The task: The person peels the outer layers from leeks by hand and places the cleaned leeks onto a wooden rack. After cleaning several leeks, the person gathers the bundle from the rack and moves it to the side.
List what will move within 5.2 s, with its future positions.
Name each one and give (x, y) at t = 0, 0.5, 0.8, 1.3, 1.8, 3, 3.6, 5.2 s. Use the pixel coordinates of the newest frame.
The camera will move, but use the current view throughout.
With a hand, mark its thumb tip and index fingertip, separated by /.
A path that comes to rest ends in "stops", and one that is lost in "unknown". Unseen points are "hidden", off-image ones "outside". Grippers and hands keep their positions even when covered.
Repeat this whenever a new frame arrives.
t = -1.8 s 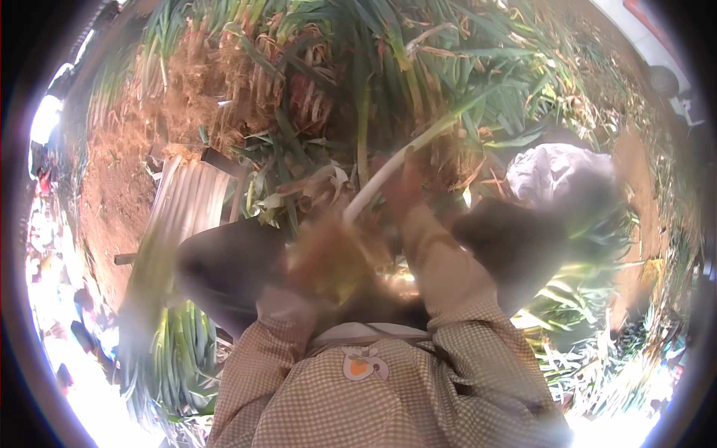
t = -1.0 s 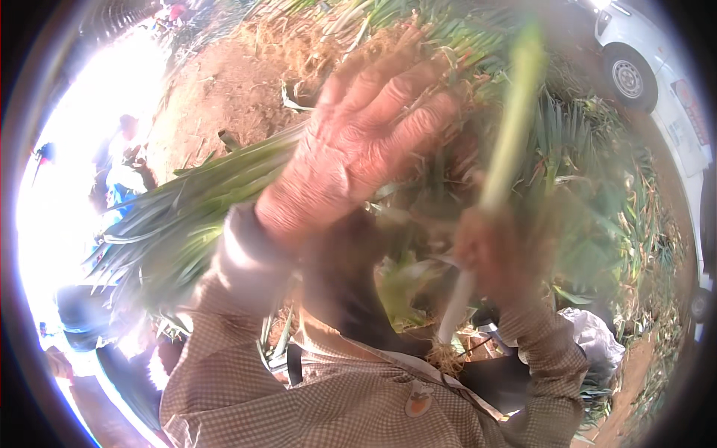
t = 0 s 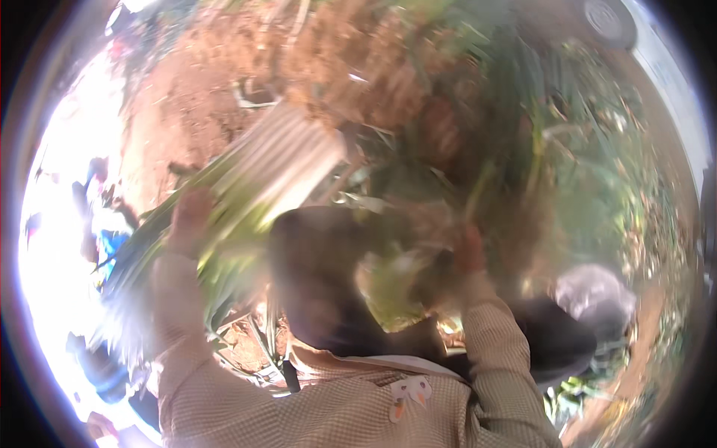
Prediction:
long leek with green leaves and roots: (482, 185) (485, 186) (470, 180) (528, 177) (607, 230) (582, 187) (583, 195) (609, 257)
left hand: (216, 210)/(210, 197) (249, 158)/(248, 144) (423, 179)/(425, 173) (512, 193)/(511, 168) (586, 249)/(594, 211) (522, 213)/(526, 189) (517, 237)/(523, 224) (527, 215)/(530, 214)
right hand: (458, 235)/(461, 225) (451, 228)/(461, 228) (406, 244)/(419, 233) (531, 181)/(519, 178) (645, 209)/(623, 186) (598, 191)/(603, 179) (606, 200)/(611, 174) (662, 234)/(650, 217)

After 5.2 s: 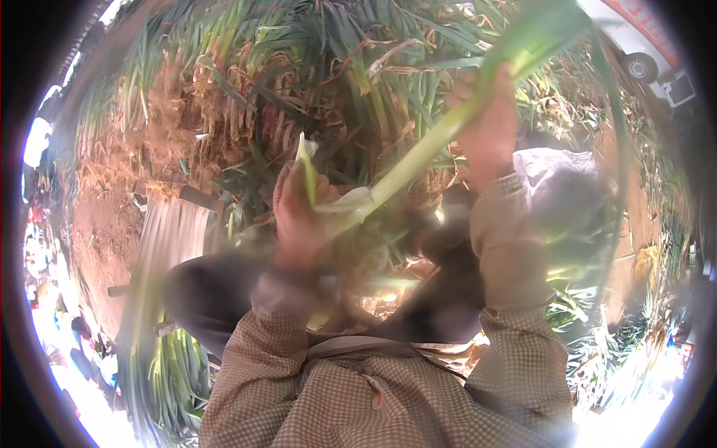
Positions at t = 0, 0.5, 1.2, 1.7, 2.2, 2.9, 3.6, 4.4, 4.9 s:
long leek with green leaves and roots: (435, 141) (445, 155) (425, 113) (419, 131) (417, 148) (415, 145) (431, 155) (457, 125) (458, 146)
left hand: (307, 169)/(312, 166) (218, 213)/(216, 215) (366, 187)/(361, 159) (382, 225)/(369, 207) (385, 244)/(379, 235) (384, 228)/(376, 223) (237, 200)/(246, 198) (342, 203)/(338, 177) (342, 217)/(339, 209)
right hand: (512, 65)/(485, 61) (591, 96)/(554, 74) (504, 57)/(467, 50) (476, 51)/(431, 45) (465, 57)/(419, 52) (454, 64)/(444, 75) (560, 93)/(547, 102) (557, 82)/(564, 78) (554, 86)/(586, 95)

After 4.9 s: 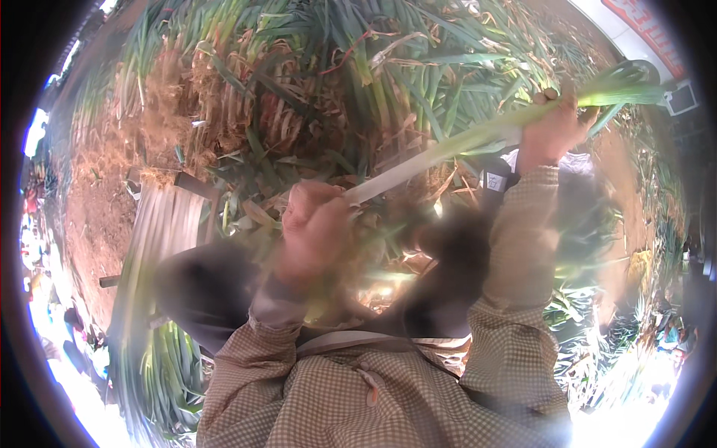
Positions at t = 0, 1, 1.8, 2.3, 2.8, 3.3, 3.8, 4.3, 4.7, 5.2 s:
long leek with green leaves and roots: (468, 139) (444, 115) (489, 128) (501, 147) (485, 106) (445, 106) (482, 114) (281, 139) hidden (77, 291)
left hand: (346, 206)/(344, 198) (401, 165)/(400, 153) (226, 192)/(221, 187) (332, 218)/(339, 206) (298, 212)/(290, 193) (292, 157)/(271, 129) (223, 176)/(230, 170) (306, 112)/(331, 99) unknown
right hand: (564, 86)/(594, 97) (484, 60)/(486, 47) (589, 119)/(588, 118) (578, 109)/(574, 107) (565, 112)/(560, 111) (550, 105)/(544, 105) (548, 108)/(540, 106) (366, 146)/(352, 140) (343, 165)/(335, 167) (335, 207)/(332, 209)

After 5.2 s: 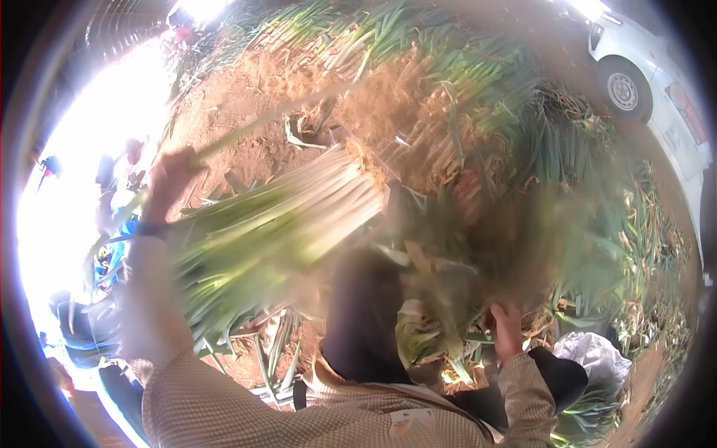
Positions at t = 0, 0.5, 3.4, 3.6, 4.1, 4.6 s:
long leek with green leaves and roots: (202, 155) (232, 185) hidden hidden hidden hidden
left hand: (202, 165)/(194, 161) (232, 193)/(227, 195) (620, 194)/(615, 193) (515, 259)/(504, 257) (473, 262)/(472, 264) (466, 248)/(466, 248)
right hand: (496, 303)/(490, 302) (487, 303)/(484, 301) (671, 252)/(669, 252) (584, 269)/(582, 269) (528, 282)/(534, 282) (505, 282)/(507, 289)

